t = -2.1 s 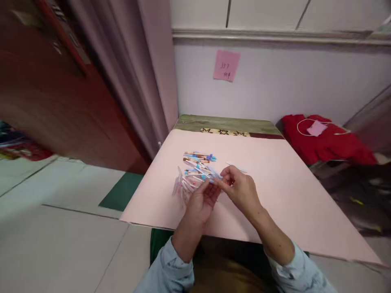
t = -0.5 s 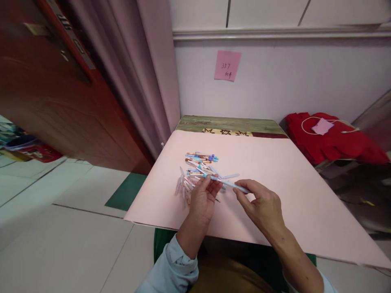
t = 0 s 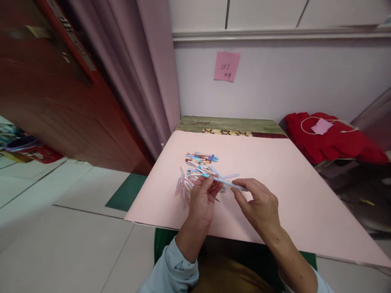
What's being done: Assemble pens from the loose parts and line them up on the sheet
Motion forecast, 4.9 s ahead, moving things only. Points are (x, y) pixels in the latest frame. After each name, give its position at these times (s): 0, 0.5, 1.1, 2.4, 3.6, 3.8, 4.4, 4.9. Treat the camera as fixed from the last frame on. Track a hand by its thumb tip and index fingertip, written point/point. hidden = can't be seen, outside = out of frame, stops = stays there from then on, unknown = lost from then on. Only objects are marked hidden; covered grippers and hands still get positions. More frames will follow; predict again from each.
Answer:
light blue pen barrel: (232, 185) (232, 187) (233, 186) (225, 188) (217, 194) (214, 192) (195, 174) (196, 176)
blue pen top section: (209, 177) (209, 176) (210, 173) (211, 176) (209, 177) (207, 175) (199, 160) (202, 163)
left hand: (214, 177)/(210, 176) (217, 178)/(212, 176) (220, 178)/(217, 178) (219, 181)/(219, 181) (216, 183)/(216, 187) (212, 180)/(214, 187) (200, 165)/(200, 171) (202, 166)/(203, 169)
right hand: (236, 187)/(234, 184) (237, 188)/(234, 187) (235, 189)/(234, 187) (230, 190)/(230, 201) (217, 202)/(215, 205) (213, 199)/(212, 207) (213, 160)/(211, 160) (217, 159)/(216, 156)

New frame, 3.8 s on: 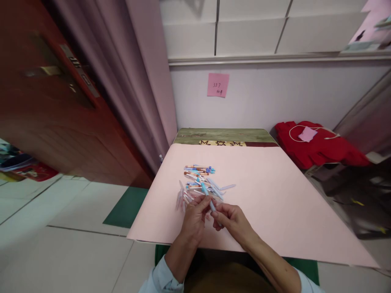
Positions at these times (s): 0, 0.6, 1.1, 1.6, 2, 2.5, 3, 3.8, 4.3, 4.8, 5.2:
light blue pen barrel: (213, 208) (195, 190) (195, 192) (211, 198) (217, 203) (216, 201) (220, 198) (240, 175) (282, 162) (274, 161) (275, 163)
blue pen top section: (205, 190) (198, 174) (199, 177) (215, 179) (222, 183) (222, 182) (221, 174) (236, 161) (279, 153) (271, 155) (271, 157)
small blue pen clicker: (213, 171) (213, 169) (212, 168) (222, 164) (225, 169) (224, 173) (221, 165) (235, 154) (278, 149) (270, 151) (270, 153)
left hand: (211, 196)/(212, 202) (199, 181)/(199, 186) (201, 182)/(202, 184) (216, 187)/(216, 187) (221, 190)/(222, 190) (220, 188)/(222, 189) (220, 185)/(221, 183) (213, 175)/(208, 171) unknown
right hand: (212, 214)/(212, 221) (211, 173)/(209, 172) (214, 172)/(213, 169) (223, 164)/(221, 164) (226, 168)/(223, 166) (225, 172)/(222, 172) (235, 167)/(229, 169) (241, 183)/(242, 184) (284, 168)/(285, 169) (278, 166)/(279, 167) (273, 165)/(280, 165)

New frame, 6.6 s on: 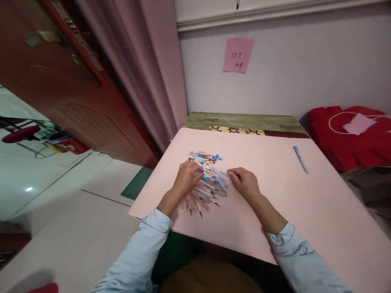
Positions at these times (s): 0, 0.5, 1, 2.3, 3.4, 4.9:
lavender pen barrel: (224, 173) (232, 173) (232, 173) (232, 173) (218, 170) (225, 172)
white ink refill: hidden hidden hidden (265, 153) (244, 165) (222, 170)
left hand: (203, 173)/(204, 172) (207, 174)/(208, 178) (204, 172)/(207, 174) (228, 171)/(232, 171) (218, 169)/(215, 169) (222, 168)/(219, 169)
right hand: (231, 172)/(228, 173) (240, 168)/(235, 170) (232, 175)/(231, 173) (260, 159)/(258, 157) (245, 164)/(246, 163) (228, 180)/(227, 179)

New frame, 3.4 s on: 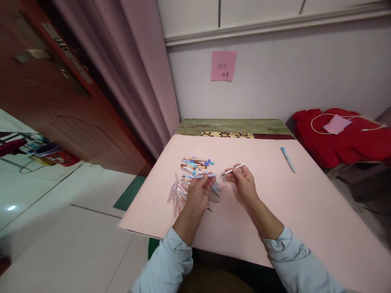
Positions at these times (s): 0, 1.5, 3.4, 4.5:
lavender pen barrel: (206, 176) (214, 178) (239, 173) (234, 174)
white ink refill: (233, 169) (212, 176) (234, 172) (231, 174)
left hand: (208, 175)/(206, 175) (211, 174)/(209, 175) (174, 184)/(178, 195) (162, 181)/(159, 175)
right hand: (234, 168)/(235, 168) (218, 185)/(218, 185) (238, 172)/(239, 166) (202, 168)/(201, 169)

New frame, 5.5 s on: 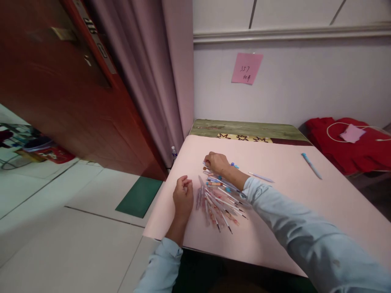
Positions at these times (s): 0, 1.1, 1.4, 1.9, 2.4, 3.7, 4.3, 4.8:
purple pen top section: hidden (214, 159) (231, 171) (237, 186) (239, 195) (232, 216) (245, 222) (230, 210)
left hand: (191, 183)/(187, 177) (191, 182)/(188, 177) (193, 181)/(192, 179) (234, 190)/(228, 184) (241, 194)/(235, 191) (236, 202)/(235, 204) (249, 213)/(247, 218) (233, 200)/(234, 198)
right hand: (207, 162)/(206, 163) (213, 157)/(214, 160) (230, 165)/(229, 169) (248, 187)/(246, 186) (248, 205)/(246, 205) (238, 210)/(229, 201) (250, 212)/(240, 207) (259, 190)/(252, 189)

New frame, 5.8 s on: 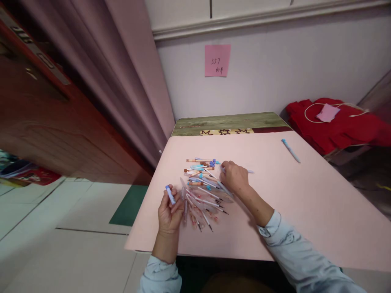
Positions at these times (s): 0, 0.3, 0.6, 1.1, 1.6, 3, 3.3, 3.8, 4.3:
purple pen top section: (170, 195) (171, 195) (171, 195) (173, 196) (213, 196) (209, 197) (203, 189) (209, 183) (219, 186)
left hand: (169, 190)/(169, 187) (169, 191)/(170, 187) (169, 190)/(171, 187) (172, 191)/(173, 188) (209, 199)/(209, 194) (206, 198)/(209, 195) (199, 187)/(201, 186) (207, 183)/(206, 181) (214, 185)/(213, 182)
right hand: (224, 172)/(222, 168) (225, 167)/(223, 168) (219, 166)/(219, 169) (215, 168)/(216, 167) (231, 189)/(228, 186) (247, 187)/(241, 183) (245, 186)/(240, 185) (240, 184)/(239, 187) (232, 191)/(234, 194)

